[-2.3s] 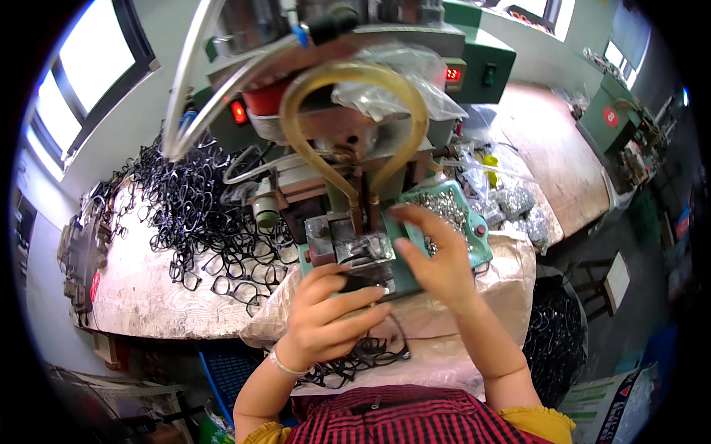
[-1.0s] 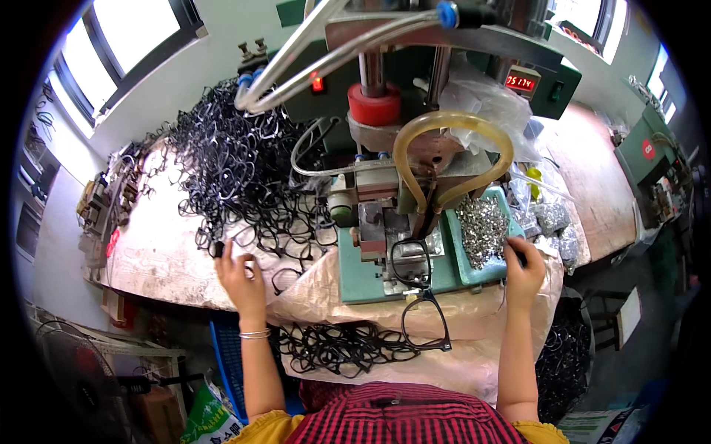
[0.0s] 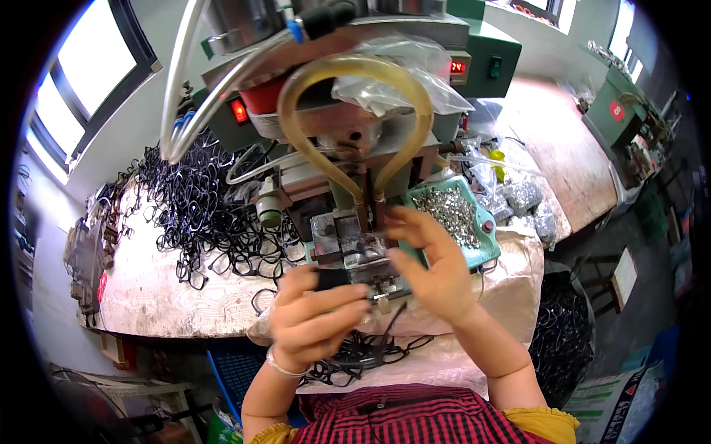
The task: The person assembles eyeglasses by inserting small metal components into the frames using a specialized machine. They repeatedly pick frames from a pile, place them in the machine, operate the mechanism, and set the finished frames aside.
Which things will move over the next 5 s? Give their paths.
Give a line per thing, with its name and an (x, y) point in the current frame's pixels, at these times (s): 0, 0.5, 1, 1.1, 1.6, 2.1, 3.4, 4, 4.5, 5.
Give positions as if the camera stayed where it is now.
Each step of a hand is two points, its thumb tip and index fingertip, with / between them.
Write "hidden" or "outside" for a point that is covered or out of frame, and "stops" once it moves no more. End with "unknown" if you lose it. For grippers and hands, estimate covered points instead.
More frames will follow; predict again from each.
black eyeglass frame: (339, 291) (383, 294) (385, 294) (385, 294) (387, 294) (387, 294) hidden hidden hidden hidden
black eyeglass frame: hidden hidden hidden hidden (177, 239) (227, 265) (384, 298) (384, 298) (384, 298) hidden
black eyeglass frame: hidden hidden hidden hidden hidden (193, 277) (193, 277) (219, 277) (257, 280) (375, 327)
left hand: (354, 314)/(361, 305) (378, 313)/(392, 291) (197, 252)/(195, 245) (200, 238)/(199, 233) (194, 244)/(194, 246) (240, 266)/(243, 254) (181, 276)/(178, 266) (214, 267)/(212, 254) (242, 264)/(257, 260) (380, 296)/(392, 309)
right hand: (391, 253)/(392, 217) (437, 222)/(434, 212) (442, 197)/(438, 189) (435, 190)/(434, 179) (444, 247)/(440, 238) (390, 231)/(407, 194) (456, 218)/(454, 212) (474, 256)/(476, 247) (386, 233)/(400, 198) (435, 224)/(438, 211)

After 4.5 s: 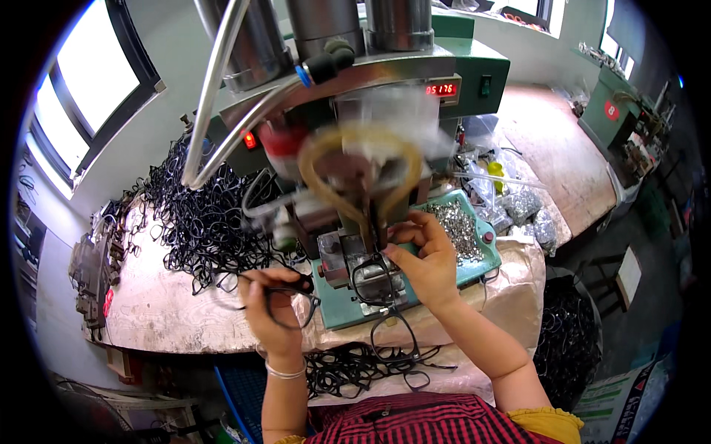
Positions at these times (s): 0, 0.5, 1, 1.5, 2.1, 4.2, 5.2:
black eyeglass frame: (267, 297) (380, 337) (391, 318) (388, 308) (388, 308) hidden hidden
black eyeglass frame: hidden hidden hidden hidden hidden (302, 256) (256, 270)
left hand: (252, 283)/(266, 279) (383, 309)/(394, 320) (372, 305)/(396, 319) (263, 281)/(258, 280) (221, 255)/(241, 257) (285, 271)/(283, 271) (271, 271)/(270, 260)
right hand: (387, 250)/(399, 216) (435, 239)/(436, 226) (441, 225)/(439, 217) (436, 220)/(436, 213) (424, 253)/(423, 243) (449, 208)/(450, 200) (377, 255)/(387, 220)

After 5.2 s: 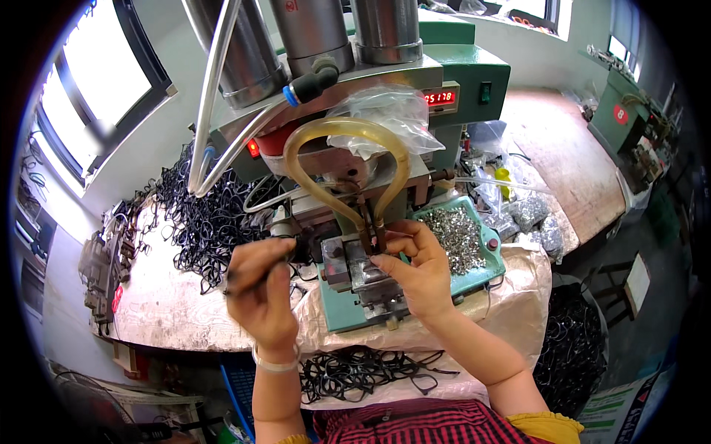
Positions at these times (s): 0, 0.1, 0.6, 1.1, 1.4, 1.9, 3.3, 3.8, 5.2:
black eyeglass frame: (258, 273) (245, 270) (383, 310) (399, 311) (399, 311) (399, 311) hidden hidden hidden
black eyeglass frame: hidden hidden (278, 310) (278, 310) (278, 310) (266, 302) (386, 307) (416, 302) hidden
left hand: (271, 274)/(270, 264) (280, 265)/(278, 255) (384, 323)/(392, 311) (347, 338)/(357, 324) (254, 334)/(257, 323) (246, 292)/(257, 297) (422, 350)/(398, 341) (167, 328)/(158, 323) (268, 284)/(269, 265)
right hand: (377, 261)/(387, 226) (377, 268)/(386, 229) (461, 245)/(465, 242) (459, 230)/(454, 223) (461, 237)/(459, 227) (486, 270)/(488, 263) (451, 245)/(455, 239) (469, 242)/(470, 235) (382, 266)/(392, 225)

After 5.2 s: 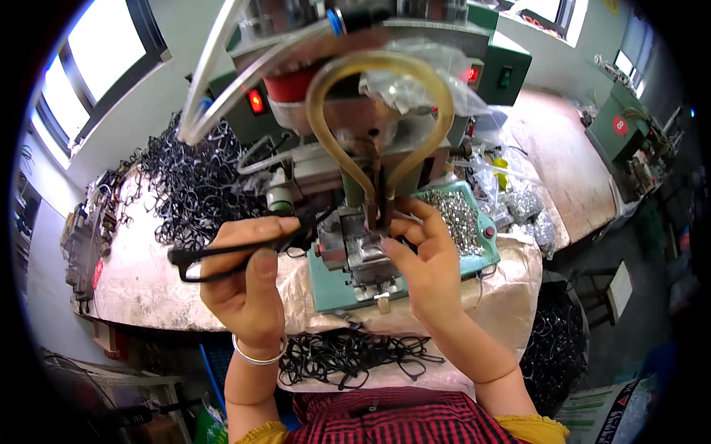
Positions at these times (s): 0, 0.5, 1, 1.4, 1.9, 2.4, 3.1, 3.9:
black eyeglass frame: (235, 255) (384, 300) (377, 307) (377, 307) (377, 307) (377, 307) hidden hidden
black eyeglass frame: (246, 276) (246, 276) (246, 276) (259, 278) (251, 270) (267, 226) (388, 289) (418, 286)
black eyeglass frame: hidden hidden hidden hidden hidden hidden (232, 274) (250, 263)
left hand: (265, 256)/(266, 235) (384, 306)/(394, 293) (184, 308)/(178, 298) (251, 274)/(248, 280) (244, 275)/(240, 271) (283, 237)/(280, 224) (375, 306)/(386, 297) (255, 270)/(248, 264)
right hand: (384, 245)/(397, 202) (448, 222)/(452, 213) (478, 225)/(476, 223) (463, 232)/(464, 227) (392, 226)/(396, 204) (381, 239)/(395, 202) (432, 220)/(431, 212) (485, 240)/(485, 234)

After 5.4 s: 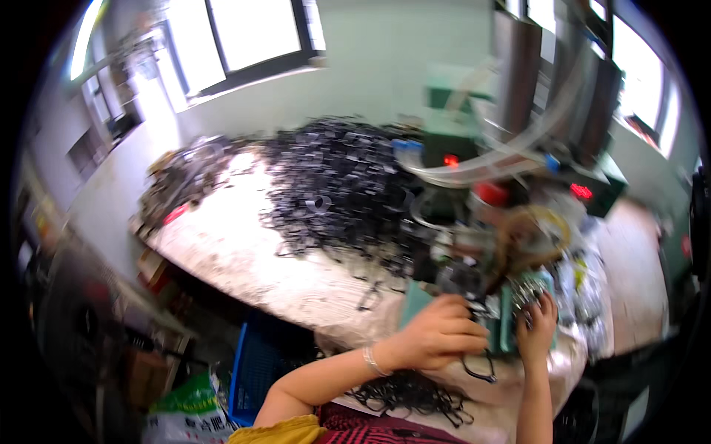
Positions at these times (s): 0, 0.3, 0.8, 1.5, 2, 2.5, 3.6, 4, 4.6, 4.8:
black eyeglass frame: (372, 294) (372, 294) (370, 275) (359, 290) (439, 270) (441, 241) (434, 246) (484, 338) (480, 342) (478, 344)
left hand: (463, 353)/(484, 341) (425, 332)/(425, 312) (374, 291)/(377, 286) (354, 291)/(351, 296) (441, 273)/(445, 269) (440, 259)/(443, 247) (431, 259)/(437, 259) (475, 352)/(484, 345) (462, 357)/(478, 337) (438, 350)/(456, 331)
right hand: (526, 315)/(529, 308) (555, 305)/(551, 302) (537, 306)/(538, 301) (496, 297)/(506, 284) (484, 302)/(504, 276) (526, 307)/(529, 303) (490, 305)/(509, 277) (571, 307)/(580, 295) (484, 370)/(515, 357) (486, 370)/(514, 358)

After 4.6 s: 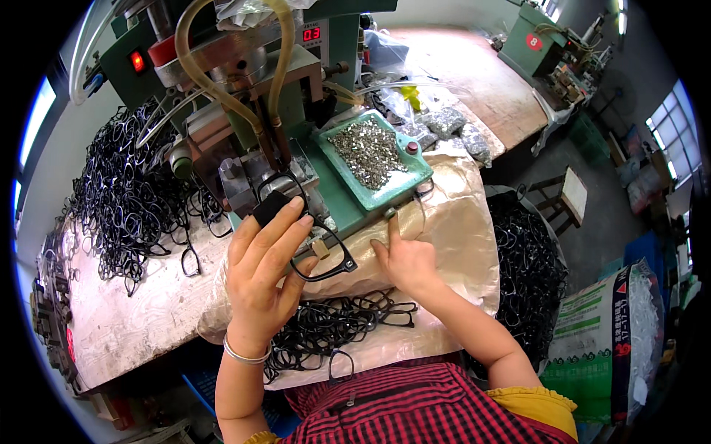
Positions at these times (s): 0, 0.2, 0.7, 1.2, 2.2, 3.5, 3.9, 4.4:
black eyeglass frame: (189, 253) (189, 253) (189, 253) (190, 257) (151, 298) hidden hidden hidden
black eyeglass frame: hidden hidden hidden hidden hidden (202, 251) (181, 250) (132, 195)
small metal hinge: hidden hidden hidden hidden (360, 184) (405, 186) (311, 174) (282, 171)
left hand: (309, 256)/(304, 221) (282, 267)/(274, 234) (167, 262)/(171, 251) (178, 256)/(180, 248) (164, 292)/(173, 296) (185, 251)/(179, 224) (182, 254)/(184, 243) (170, 180)/(163, 166)
right hand: (374, 244)/(395, 212) (376, 243)/(396, 213) (378, 248)/(394, 215) (372, 253)/(371, 236) (367, 188)/(364, 180) (406, 194)/(412, 177) (321, 183)/(324, 150) (282, 180)/(295, 135)

